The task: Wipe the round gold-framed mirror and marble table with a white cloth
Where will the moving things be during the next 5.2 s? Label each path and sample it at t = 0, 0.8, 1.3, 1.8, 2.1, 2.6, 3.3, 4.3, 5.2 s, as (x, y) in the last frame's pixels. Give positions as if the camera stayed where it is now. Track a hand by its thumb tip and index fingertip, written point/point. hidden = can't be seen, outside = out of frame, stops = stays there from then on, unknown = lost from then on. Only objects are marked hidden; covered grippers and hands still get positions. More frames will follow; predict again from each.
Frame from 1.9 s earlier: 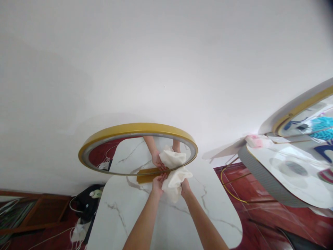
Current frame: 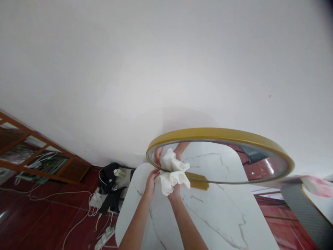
white cloth: hidden (153, 156) (168, 143) (160, 142) (198, 143) (181, 141) (257, 151) (231, 159) (207, 167)

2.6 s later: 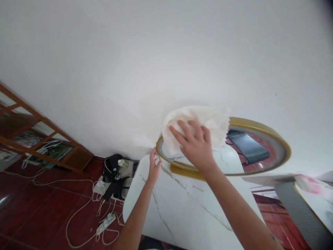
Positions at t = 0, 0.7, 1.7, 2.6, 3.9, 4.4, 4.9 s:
white cloth: (196, 127) (262, 135) (236, 147) (213, 155) (234, 158) (242, 168) (213, 152)
left hand: (161, 161)/(155, 149) (175, 151)/(171, 136) (209, 138)/(216, 119) (206, 140)/(216, 121) (212, 137)/(215, 120) (207, 138)/(213, 120) (208, 139)/(215, 121)
right hand: (182, 140)/(171, 129) (247, 145)/(258, 131) (221, 155)/(226, 146) (204, 162)/(200, 154) (224, 164)/(232, 160) (235, 169)/(255, 169) (200, 160)/(198, 154)

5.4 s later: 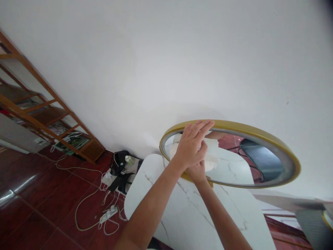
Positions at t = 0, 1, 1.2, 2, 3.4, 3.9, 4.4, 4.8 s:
white cloth: (207, 163) (197, 184) (179, 203) (156, 195) hidden hidden (156, 179) (157, 170)
left hand: (204, 142)/(216, 123) (197, 141)/(210, 125) (173, 145)/(180, 137) (153, 196)/(156, 186) (141, 173)/(142, 168) (135, 181)/(136, 176) (147, 179)/(152, 171) (153, 165)/(157, 160)
right hand: (189, 161)/(185, 154) (190, 183)/(189, 173) (179, 205)/(175, 190) (154, 199)/(158, 185) unknown

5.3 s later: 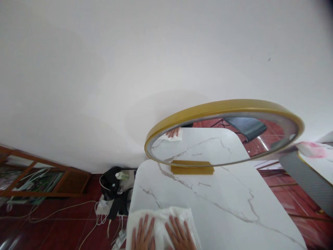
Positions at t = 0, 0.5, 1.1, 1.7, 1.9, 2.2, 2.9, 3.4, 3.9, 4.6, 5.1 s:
white cloth: (161, 228) (155, 181) (161, 230) (198, 194) (202, 196) (209, 232) (198, 192) (211, 236) (252, 235) (245, 175) (249, 188)
left hand: (149, 235)/(153, 220) (152, 179)/(153, 169) (151, 236)/(154, 218) (189, 199)/(190, 185) (193, 200)/(193, 185) (195, 239)/(198, 220) (189, 196)/(190, 184) (197, 245)/(198, 225) (241, 246)/(237, 222) (237, 179)/(233, 167) (241, 194)/(239, 180)
right hand: (170, 240)/(167, 224) (158, 183)/(160, 172) (172, 242)/(167, 223) (206, 203)/(202, 188) (206, 206)/(205, 189) (222, 249)/(216, 227) (206, 200)/(203, 186) outside/(218, 230) outside/(259, 231) (248, 180)/(246, 169) (258, 197)/(255, 183)

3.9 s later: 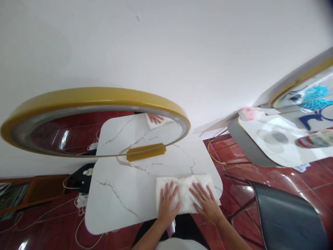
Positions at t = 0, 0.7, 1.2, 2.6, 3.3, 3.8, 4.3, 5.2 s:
white cloth: (186, 194) (190, 149) (191, 159) (152, 197) (148, 171) (149, 203) (118, 212) (111, 167)
left hand: (178, 203)/(177, 187) (184, 153)/(183, 144) (185, 165)/(184, 154) (141, 206)/(144, 193) (139, 179)/(142, 169) (137, 215)/(140, 201) (106, 224)/(111, 210) (107, 168)/(109, 159)
right hand: (196, 203)/(191, 190) (192, 152)/(191, 143) (196, 164)/(195, 154) (162, 203)/(157, 191) (156, 173)/(152, 164) (159, 212)/(154, 199) (125, 223)/(121, 207) (113, 167)/(117, 156)

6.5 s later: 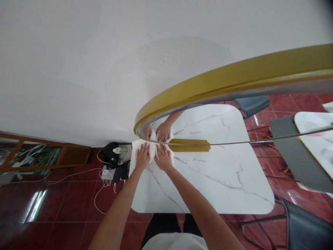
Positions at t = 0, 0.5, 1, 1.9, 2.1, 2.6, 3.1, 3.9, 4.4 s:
white cloth: (152, 153) (161, 188) (189, 197) (213, 194) (227, 202) (238, 159) (241, 158) (246, 171) (237, 161)
left hand: (147, 154)/(149, 145) (150, 193)/(154, 180) (174, 204)/(181, 192) (203, 206)/(209, 193) (217, 213)/(221, 199) (232, 164)/(233, 154) (231, 164)/(234, 155) (236, 177)/(241, 167) (222, 170)/(227, 160)
right hand: (155, 156)/(157, 145) (170, 197)/(166, 182) (202, 211)/(196, 197) (219, 203)/(216, 190) (235, 213)/(231, 199) (243, 162)/(243, 153) (249, 163)/(247, 154) (252, 177)/(251, 166) (243, 167)/(245, 157)

